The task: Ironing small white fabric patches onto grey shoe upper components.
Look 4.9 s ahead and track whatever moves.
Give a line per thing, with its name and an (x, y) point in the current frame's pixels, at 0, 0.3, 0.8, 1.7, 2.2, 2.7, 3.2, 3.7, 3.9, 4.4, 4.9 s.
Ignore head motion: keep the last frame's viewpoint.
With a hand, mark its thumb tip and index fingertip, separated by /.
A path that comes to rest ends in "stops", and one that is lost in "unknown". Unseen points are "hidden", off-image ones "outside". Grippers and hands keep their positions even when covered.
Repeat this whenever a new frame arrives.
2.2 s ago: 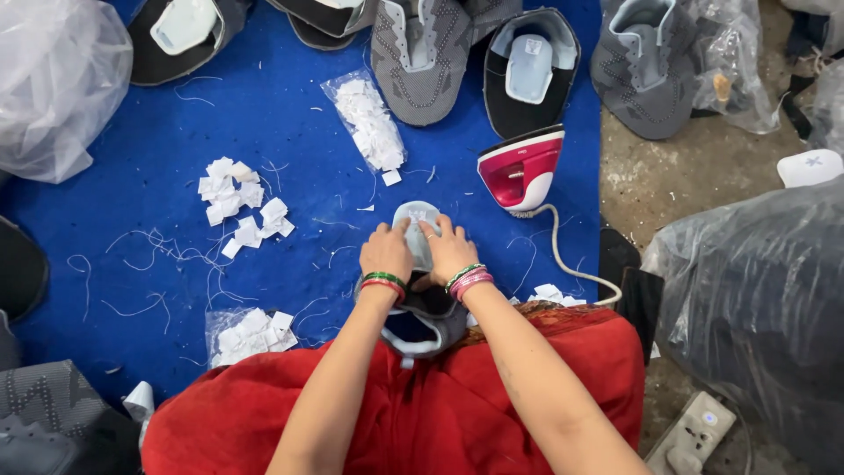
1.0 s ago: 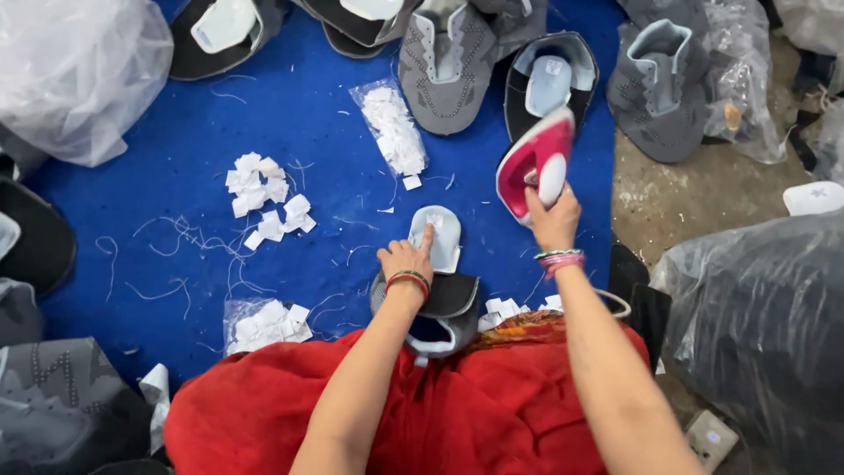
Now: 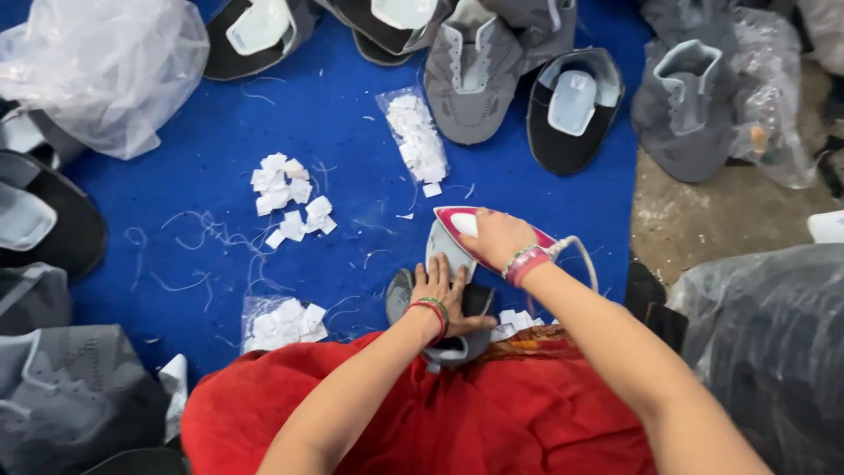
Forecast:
pink and white electric iron: (494, 239) (496, 246) (501, 235) (510, 232) (566, 177) (576, 171) stops
grey shoe upper with pale tongue: (72, 396) (72, 396) (72, 396) (72, 396) (72, 396) (72, 396) (72, 396) (72, 396) (72, 396) (237, 221) (483, 229)
left hand: (494, 326)/(460, 262) (488, 335)/(459, 265) (487, 334)/(460, 265) (489, 333)/(462, 265) (488, 332)/(460, 264) (487, 331)/(459, 260) (467, 250)/(450, 251) (149, 291)/(122, 265) unknown
right hand: (457, 239)/(479, 224) (465, 249)/(483, 225) (470, 239)/(489, 219) (483, 230)/(505, 209) (554, 191)/(576, 188) (454, 241)/(458, 223) (464, 267)/(458, 252) outside (521, 168)/(514, 168) (418, 327)/(450, 236) (507, 234)/(488, 217)

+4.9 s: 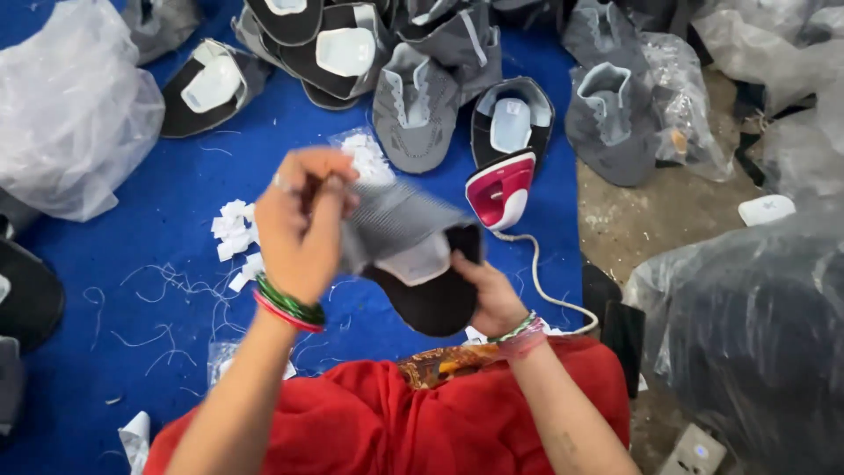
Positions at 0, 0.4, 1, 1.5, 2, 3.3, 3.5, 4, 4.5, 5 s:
pink and white electric iron: (501, 191) (501, 191) (501, 191) (501, 191) (501, 191) (501, 191) (501, 191) (501, 191) (454, 218) (450, 242)
grey shoe upper with pale tongue: (411, 253) (412, 234) (411, 321) (418, 320) (399, 310) (404, 320) (403, 318) (410, 322) (407, 322) (402, 322)
small white fabric patch: (387, 220) (387, 220) (387, 220) (391, 229) (394, 237) (412, 250) stops
left hand: (336, 188)/(347, 166) (413, 254)/(384, 201) (393, 268)/(402, 266) (392, 222)/(390, 219) (384, 233)/(393, 228) (395, 281)/(406, 253) (394, 283)/(407, 254) (394, 278)/(406, 252) (394, 277)/(407, 251) (441, 316)/(423, 287)
right hand: (452, 255)/(435, 242) (470, 250)/(435, 246) (419, 366)/(397, 336) (410, 339)/(393, 316) (405, 312)/(401, 293) (420, 316)/(418, 252) (419, 315)/(419, 252) (491, 235)/(519, 229) (451, 214)/(475, 203) (422, 254)/(439, 232)

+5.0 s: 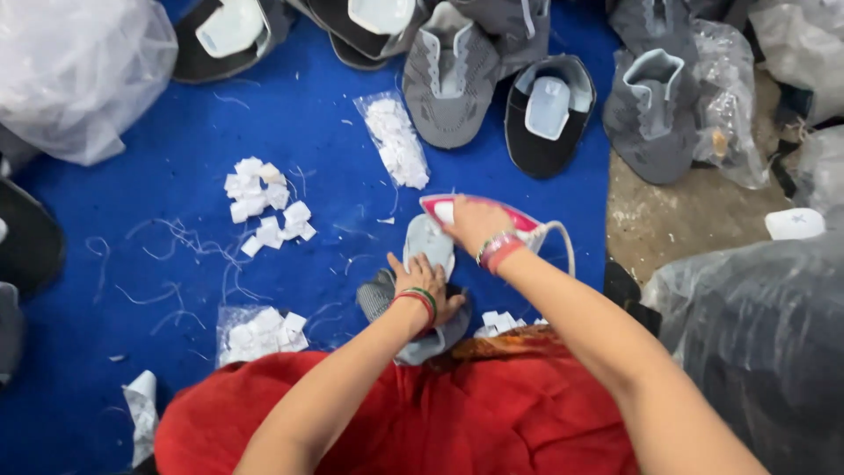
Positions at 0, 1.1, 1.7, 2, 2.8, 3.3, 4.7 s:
pink and white electric iron: (480, 222) (474, 238) (482, 243) (487, 189) (532, 187) stops
left hand: (457, 295)/(439, 265) (470, 322)/(440, 259) (467, 325)/(439, 259) (468, 325)/(440, 260) (467, 326)/(442, 260) (457, 314)/(440, 260) unknown
right hand: (444, 231)/(464, 209) (444, 236)/(464, 215) (453, 241)/(473, 219) (475, 192)/(504, 179) (470, 251)/(477, 241) (437, 220)/(444, 224) (418, 311)/(406, 308)

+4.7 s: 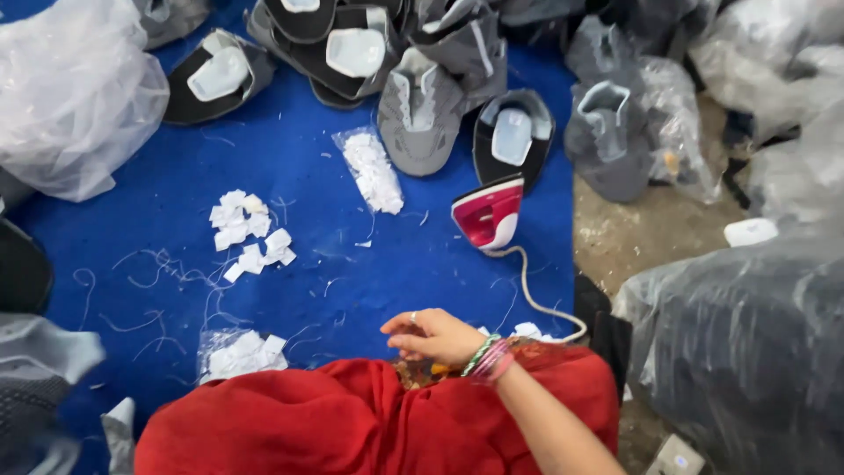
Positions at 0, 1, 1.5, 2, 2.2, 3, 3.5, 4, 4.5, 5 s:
grey shoe upper with pale tongue: hidden (421, 275) (407, 327) (415, 322) (413, 328) (401, 331) stops
small white fabric patch: hidden hidden hidden hidden (385, 226) (408, 262) stops
right hand: (394, 338)/(383, 336) (476, 219)/(464, 214) (398, 368)/(390, 334) (398, 359)/(390, 324) (392, 362)/(389, 329) (408, 328)/(417, 272) (410, 332)/(414, 270) (409, 332)/(413, 270) (427, 301)/(441, 271) (484, 237)/(497, 230)

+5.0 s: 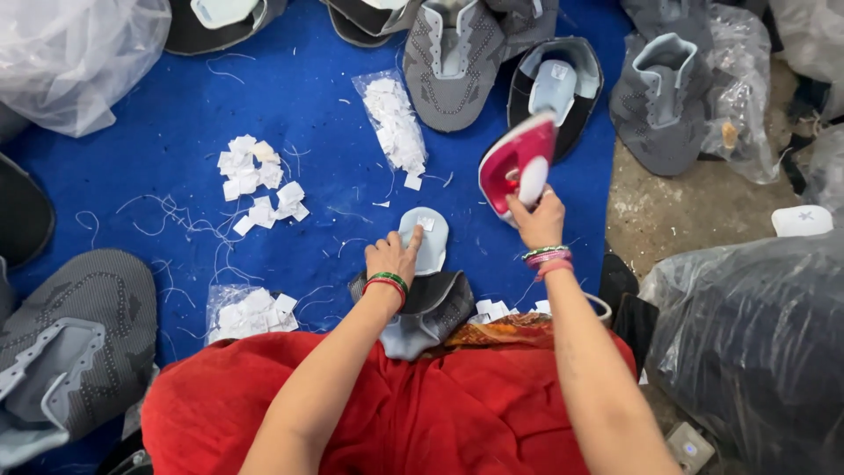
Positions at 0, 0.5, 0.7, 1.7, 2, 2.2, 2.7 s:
pink and white electric iron: (518, 166) (469, 221) (470, 216) (478, 237) (475, 215) (473, 232) (480, 235)
left hand: (402, 255)/(419, 227) (419, 262)/(422, 240) (447, 292)/(430, 259) (462, 323)/(438, 259) stops
right hand: (508, 196)/(523, 188) (437, 238)/(454, 215) (437, 226)/(456, 206) (455, 244)/(469, 216) (446, 224)/(465, 202) (442, 228)/(463, 209) (452, 233)/(472, 212)

